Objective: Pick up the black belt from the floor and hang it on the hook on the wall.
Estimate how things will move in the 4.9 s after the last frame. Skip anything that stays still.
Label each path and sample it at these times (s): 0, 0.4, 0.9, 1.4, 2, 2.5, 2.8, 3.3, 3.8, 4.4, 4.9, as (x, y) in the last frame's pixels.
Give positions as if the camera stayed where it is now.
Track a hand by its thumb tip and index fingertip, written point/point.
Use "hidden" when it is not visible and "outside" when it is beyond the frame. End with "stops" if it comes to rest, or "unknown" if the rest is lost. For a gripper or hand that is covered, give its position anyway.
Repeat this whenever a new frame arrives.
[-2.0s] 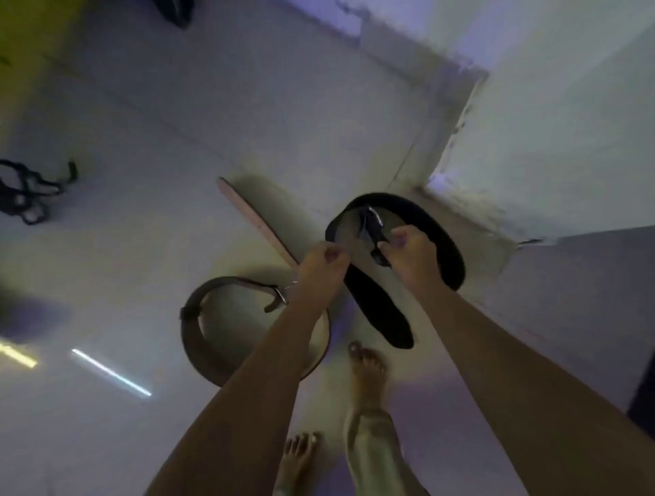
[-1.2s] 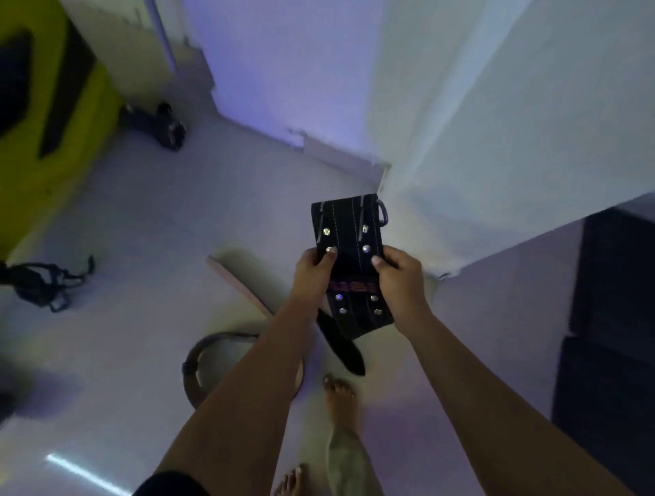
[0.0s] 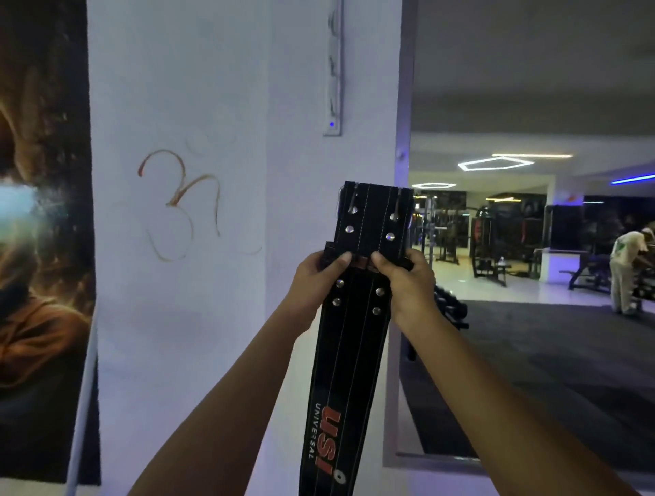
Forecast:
black USI weightlifting belt: (346, 363) (352, 336) (352, 321) (348, 316) (359, 328) (357, 321) (361, 314) (356, 318) (347, 329) (331, 340) (324, 343)
left hand: (346, 253)/(351, 253) (337, 249)/(342, 247) (342, 296)/(348, 284) (338, 313)/(343, 298) (342, 285)/(346, 276) (353, 197)/(350, 194) (352, 192)/(351, 188) (345, 194)/(343, 190) (343, 208)/(341, 203) (315, 178)/(330, 184) (307, 170)/(321, 181)
right hand: (373, 254)/(386, 244) (363, 224)/(370, 225) (360, 200)/(369, 203) (366, 186)/(375, 192) (367, 199)/(378, 202) (355, 293)/(369, 276) (368, 324)/(368, 304) (364, 329)/(365, 317) (363, 210)/(369, 210) (352, 196)/(350, 188) (360, 168)/(358, 162)

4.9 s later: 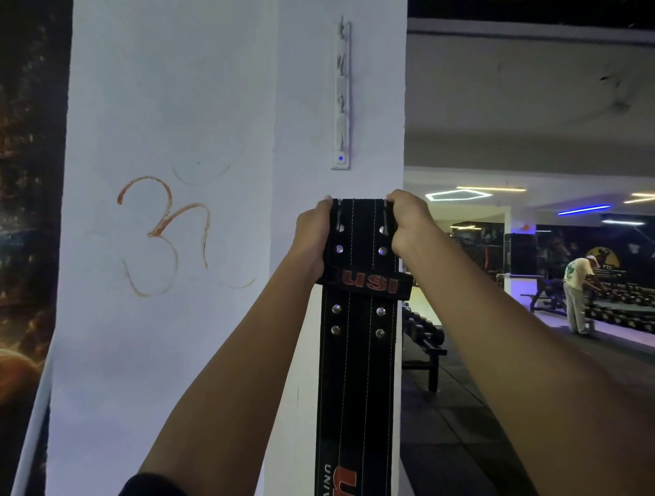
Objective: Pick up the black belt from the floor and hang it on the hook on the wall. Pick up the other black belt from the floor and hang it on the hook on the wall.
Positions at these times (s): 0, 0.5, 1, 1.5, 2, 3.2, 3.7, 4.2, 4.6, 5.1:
black USI weightlifting belt: (356, 394) (325, 338) (345, 283) (344, 293) (341, 259) stops
left hand: (331, 204)/(348, 216) (312, 150)/(324, 158) (319, 141)/(330, 149) (327, 169)/(330, 172) (321, 240)/(305, 231) outside outside outside outside outside
right hand: (384, 203)/(381, 197) (380, 151)/(361, 163) (373, 138)/(360, 149) (361, 171)/(361, 178) (364, 238)/(368, 249) outside outside outside outside outside

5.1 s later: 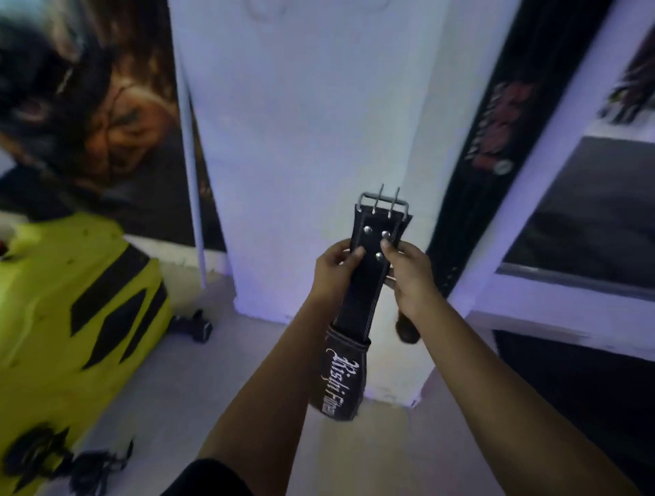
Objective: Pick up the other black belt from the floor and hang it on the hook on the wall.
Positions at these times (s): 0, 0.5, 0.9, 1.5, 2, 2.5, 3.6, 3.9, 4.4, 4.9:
black Rishi Fitness weightlifting belt: (340, 378) (558, 260) outside outside outside (654, 96) outside outside outside outside
left hand: (367, 253)/(369, 247) (553, 59)/(552, 56) outside outside (622, 43)/(620, 20) (576, 104)/(575, 83) outside outside outside outside
right hand: (378, 243)/(376, 244) (586, 43)/(564, 51) outside outside outside outside outside outside (618, 80)/(629, 48) outside

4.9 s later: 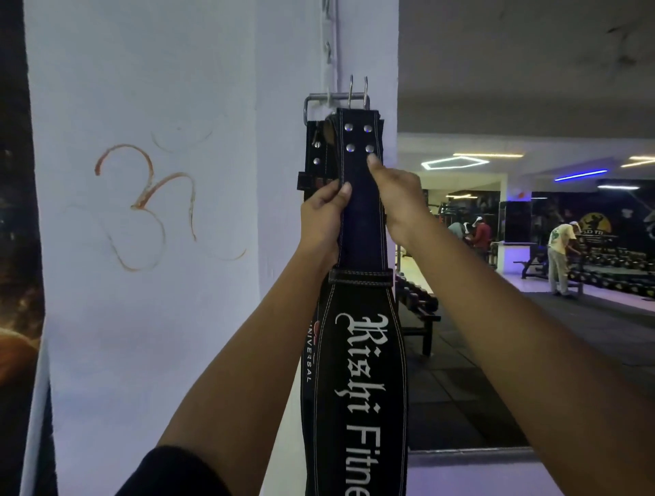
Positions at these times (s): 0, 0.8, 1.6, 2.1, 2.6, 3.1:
black Rishi Fitness weightlifting belt: (360, 394) (340, 376) (321, 289) (344, 253) (335, 265) (326, 305)
left hand: (351, 190)/(357, 181) (316, 118)/(320, 132) (305, 71)/(317, 79) (314, 68)/(315, 68) (325, 92)/(324, 92) (319, 185)/(312, 168)
right hand: (366, 155)/(364, 179) (342, 101)/(339, 106) (343, 69)/(333, 80) (343, 57)/(352, 62) (336, 87)/(345, 95) (338, 181)/(345, 179)

